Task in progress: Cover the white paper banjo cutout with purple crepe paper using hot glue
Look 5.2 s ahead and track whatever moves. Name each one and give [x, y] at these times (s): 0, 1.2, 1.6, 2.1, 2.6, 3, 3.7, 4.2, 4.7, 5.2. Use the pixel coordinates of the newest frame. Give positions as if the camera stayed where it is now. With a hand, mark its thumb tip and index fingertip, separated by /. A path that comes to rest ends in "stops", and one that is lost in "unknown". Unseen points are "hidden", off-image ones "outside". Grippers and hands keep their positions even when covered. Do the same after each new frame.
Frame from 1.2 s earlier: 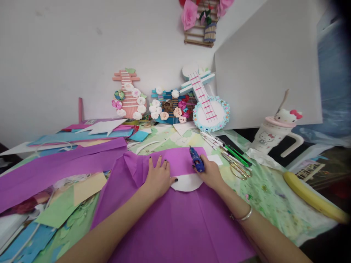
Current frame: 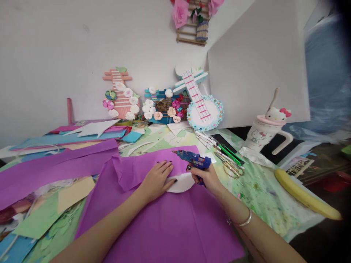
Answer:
blue hot glue gun: [196, 161] [203, 159] [192, 164] [176, 159] [170, 160] [166, 162] [188, 157] [187, 150] [183, 152] [180, 151]
large purple crepe paper sheet: [161, 206] [162, 208] [161, 201] [158, 200] stops
left hand: [174, 179]/[174, 167] [167, 163]/[171, 164] [163, 138]/[165, 141] [166, 137]/[166, 141] [169, 138]/[170, 142] [167, 139]/[170, 142] [166, 138]/[169, 141] [165, 133]/[166, 138] stops
right hand: [188, 168]/[190, 171] [222, 161]/[195, 162] [199, 167]/[186, 167] [173, 168]/[180, 164] [165, 170]/[175, 165] [162, 172]/[172, 167] [187, 156]/[187, 163] [182, 153]/[185, 160] [178, 156]/[184, 164] [175, 155]/[179, 163]

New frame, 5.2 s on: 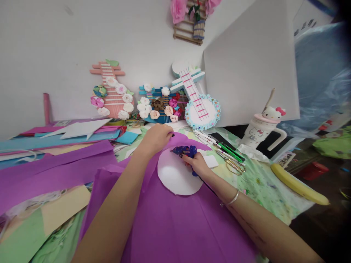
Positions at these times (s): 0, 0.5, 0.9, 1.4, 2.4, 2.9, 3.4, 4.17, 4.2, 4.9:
blue hot glue gun: [186, 151] [193, 149] [195, 149] [196, 149] [197, 150] [199, 149] [209, 149] [217, 143] [217, 143] [208, 145]
left hand: [171, 134]/[172, 138] [169, 134]/[171, 137] [168, 133]/[168, 137] [168, 133]/[168, 135] [168, 134]/[168, 134] [168, 133]/[168, 133] [174, 140]/[173, 142] [171, 172]/[175, 176] [171, 173]/[175, 176] [174, 180]/[178, 180]
right hand: [182, 155]/[186, 163] [187, 152]/[193, 160] [191, 153]/[192, 160] [191, 153]/[192, 158] [191, 155]/[196, 159] [193, 154]/[198, 159] [209, 160]/[208, 158] [209, 150]/[209, 146] [208, 151]/[208, 147] [202, 155]/[205, 151]

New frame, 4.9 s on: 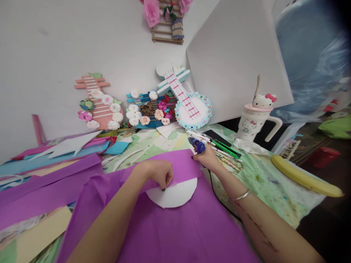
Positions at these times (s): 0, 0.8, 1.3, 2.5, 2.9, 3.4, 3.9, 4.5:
blue hot glue gun: [198, 145] [197, 145] [198, 145] [208, 138] [204, 150] [190, 152] stops
left hand: [161, 189]/[165, 188] [178, 176]/[175, 159] [175, 176]/[172, 160] [166, 152]/[167, 153] [163, 142]/[163, 147] [165, 141]/[165, 147] stops
right hand: [193, 156]/[195, 152] [197, 157]/[196, 152] [195, 155]/[196, 151] [196, 144]/[200, 143] [201, 162]/[201, 161] [187, 159]/[192, 162] [185, 159]/[189, 161] [185, 160]/[188, 161]

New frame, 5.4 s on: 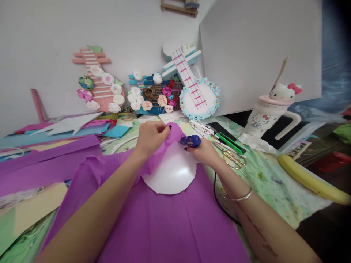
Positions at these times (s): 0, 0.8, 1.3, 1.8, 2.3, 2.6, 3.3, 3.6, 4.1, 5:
blue hot glue gun: [191, 141] [195, 140] [192, 140] [200, 141] [205, 135] [209, 132] [202, 138] [201, 138] stops
left hand: [168, 128]/[168, 136] [169, 128]/[169, 134] [169, 128]/[169, 134] [170, 128]/[171, 132] [176, 132]/[175, 134] [176, 136]/[175, 134] [167, 163]/[176, 162] [167, 179]/[177, 177] [170, 176]/[176, 171] [184, 163]/[181, 153]
right hand: [187, 149]/[189, 149] [191, 150]/[192, 150] [190, 150]/[191, 150] [199, 151]/[201, 150] unknown

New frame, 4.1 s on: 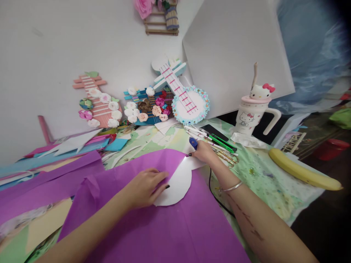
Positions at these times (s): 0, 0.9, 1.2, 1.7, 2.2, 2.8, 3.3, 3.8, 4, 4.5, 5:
blue hot glue gun: [193, 142] [192, 143] [192, 143] [192, 142] [192, 142] [192, 143] [191, 139] [186, 166] [185, 165] [180, 161] [183, 163]
large purple crepe paper sheet: [154, 213] [154, 212] [154, 212] [153, 212] [153, 212] [153, 212] [150, 213] [148, 210] [148, 213] [147, 216] [147, 217]
left hand: [165, 181]/[170, 176] [179, 167]/[176, 159] [180, 163]/[177, 155] [173, 160]/[178, 155] [172, 161]/[176, 157] [168, 158]/[172, 157] [166, 157]/[169, 157] [166, 153]/[167, 156] stops
right hand: [191, 154]/[195, 149] [192, 154]/[195, 148] [191, 153]/[194, 148] [192, 153]/[195, 148] [192, 154]/[194, 149] [191, 153]/[195, 147] [186, 147]/[193, 149] [190, 174]/[191, 172] [188, 171]/[188, 169] [183, 166]/[185, 165] [187, 169]/[188, 168]

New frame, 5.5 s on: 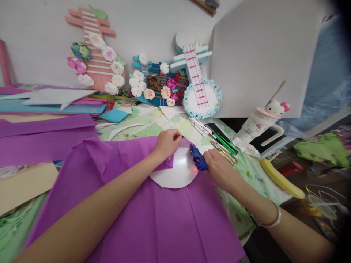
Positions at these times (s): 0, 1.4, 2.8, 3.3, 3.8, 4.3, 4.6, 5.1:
blue hot glue gun: [199, 158] [206, 138] [200, 141] stops
large purple crepe paper sheet: [150, 198] [155, 194] stops
left hand: [179, 137]/[181, 141] [179, 144]/[188, 142] [181, 150]/[187, 150] [188, 152]/[189, 151] [191, 158]/[194, 147] [190, 157]/[194, 148] [191, 158]/[193, 148] [191, 157]/[193, 151]
right hand: [202, 164]/[204, 165] [204, 142]/[206, 141] [201, 148]/[203, 144] [203, 148]/[204, 143] stops

